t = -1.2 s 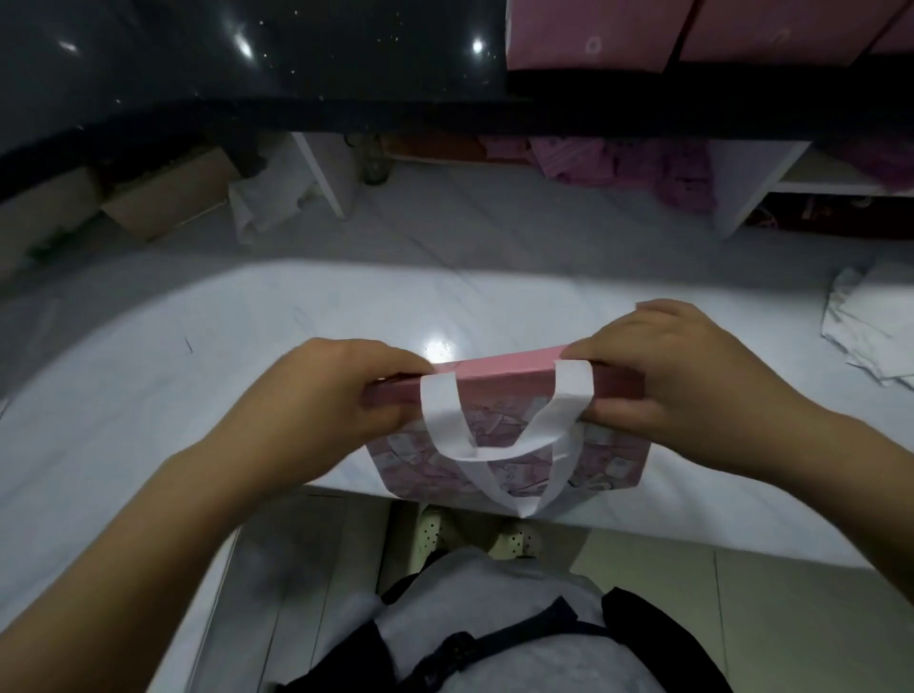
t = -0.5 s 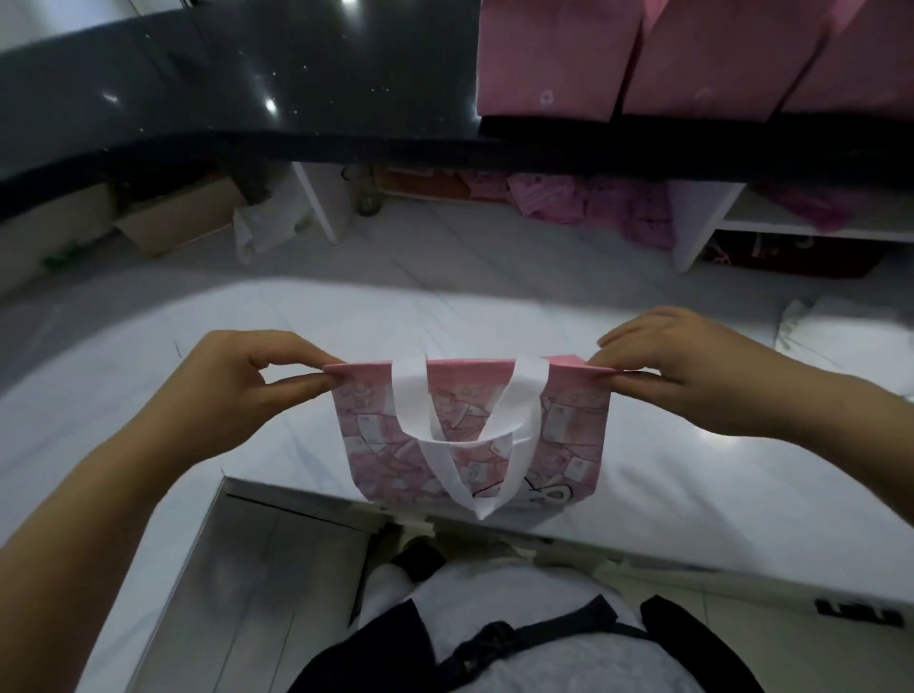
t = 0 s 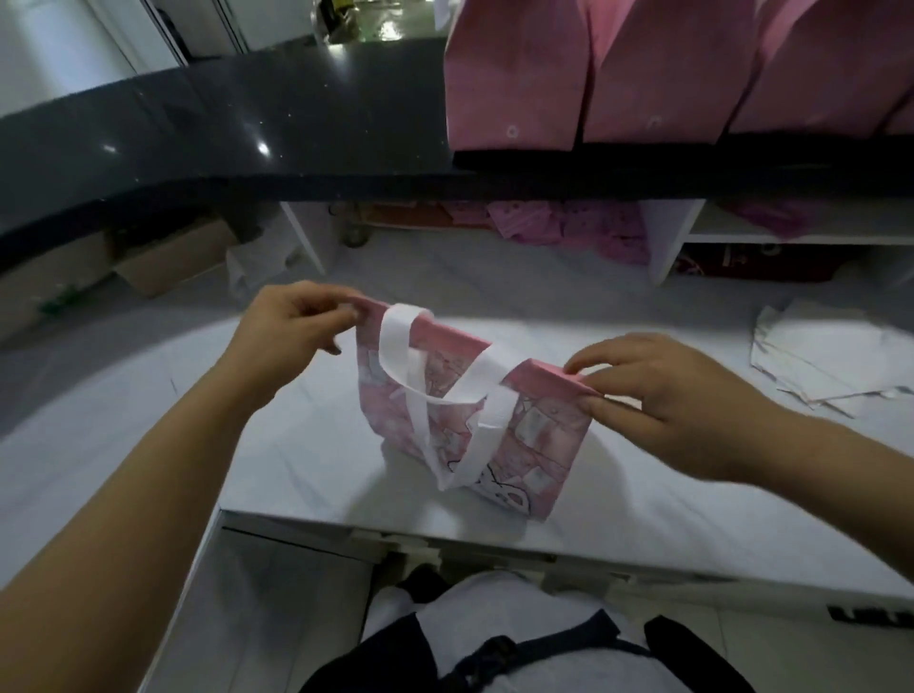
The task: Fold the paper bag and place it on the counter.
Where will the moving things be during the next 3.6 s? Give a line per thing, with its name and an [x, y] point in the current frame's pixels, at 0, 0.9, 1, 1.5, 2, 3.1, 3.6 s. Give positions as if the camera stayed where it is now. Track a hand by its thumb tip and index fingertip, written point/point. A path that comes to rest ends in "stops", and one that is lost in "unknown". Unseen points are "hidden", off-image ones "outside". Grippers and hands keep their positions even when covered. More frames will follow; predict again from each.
pink patterned bag with white handles: [467, 409] [467, 399] [470, 395] [441, 383] [314, 206] [329, 22] [354, 16]
left hand: [358, 305]/[374, 299] [386, 416]/[399, 405] [397, 408]/[419, 404] [372, 405]/[417, 404] [222, 266]/[271, 259] [323, 59]/[322, 48] [346, 47]/[344, 35]
right hand: [579, 395]/[571, 402] [545, 415]/[549, 387] [536, 406]/[534, 389] [497, 385]/[482, 373] [390, 220]/[398, 177] [322, 76]/[367, 2] [368, 114]/[406, 55]

